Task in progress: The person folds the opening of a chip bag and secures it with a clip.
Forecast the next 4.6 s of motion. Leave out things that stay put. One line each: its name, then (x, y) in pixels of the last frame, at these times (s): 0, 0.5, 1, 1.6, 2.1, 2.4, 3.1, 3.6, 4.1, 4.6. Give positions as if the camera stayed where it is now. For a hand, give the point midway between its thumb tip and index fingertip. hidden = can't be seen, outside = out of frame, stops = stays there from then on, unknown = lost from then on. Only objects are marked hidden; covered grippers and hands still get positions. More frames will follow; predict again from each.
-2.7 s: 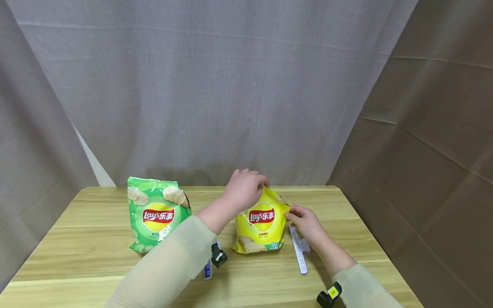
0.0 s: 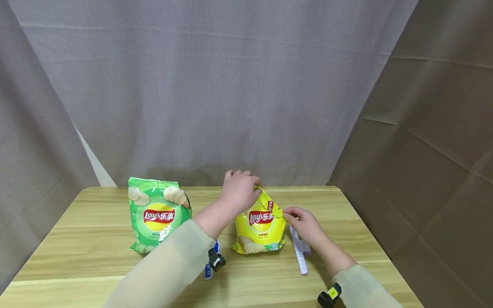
right hand: (291, 212) (291, 212) (291, 212) (307, 226) (313, 241) (314, 244) (314, 240) stops

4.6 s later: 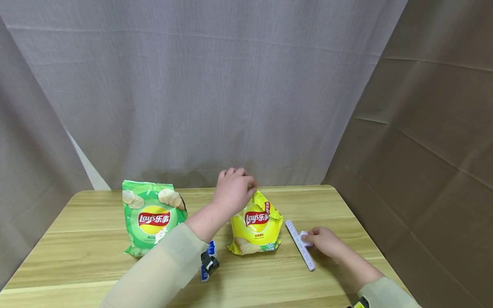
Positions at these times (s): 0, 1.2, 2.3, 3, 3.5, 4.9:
lavender bag clip: (301, 244) (295, 219) (283, 213) (281, 212) (278, 210) (273, 210)
right hand: (311, 238) (308, 215) (297, 208) (294, 207) (292, 206) (288, 206)

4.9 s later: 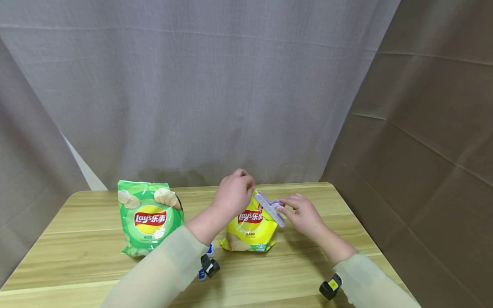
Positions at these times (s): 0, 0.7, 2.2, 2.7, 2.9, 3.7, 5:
lavender bag clip: (270, 209) (267, 207) (267, 205) (267, 205) (266, 205) stops
left hand: (262, 187) (261, 185) (262, 186) (260, 185) (259, 185) (260, 184) (252, 182)
right hand: (285, 204) (281, 202) (280, 199) (279, 198) (278, 198) (276, 195) (286, 192)

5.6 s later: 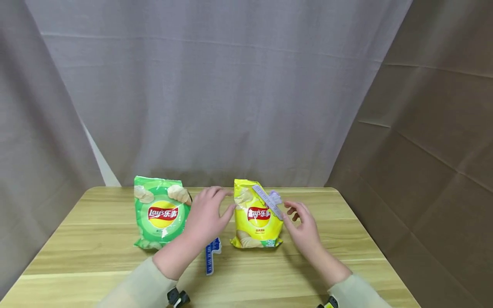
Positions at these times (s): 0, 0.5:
left hand: (242, 199) (229, 202)

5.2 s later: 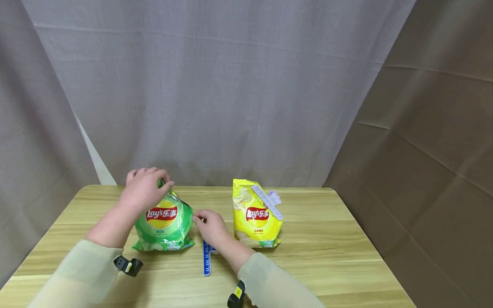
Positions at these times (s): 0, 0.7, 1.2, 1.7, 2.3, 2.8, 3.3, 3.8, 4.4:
left hand: (181, 184) (173, 182) stops
right hand: (201, 216) (201, 217) (199, 215) (200, 214) (200, 217) (209, 226) (215, 235) (219, 242) (217, 241)

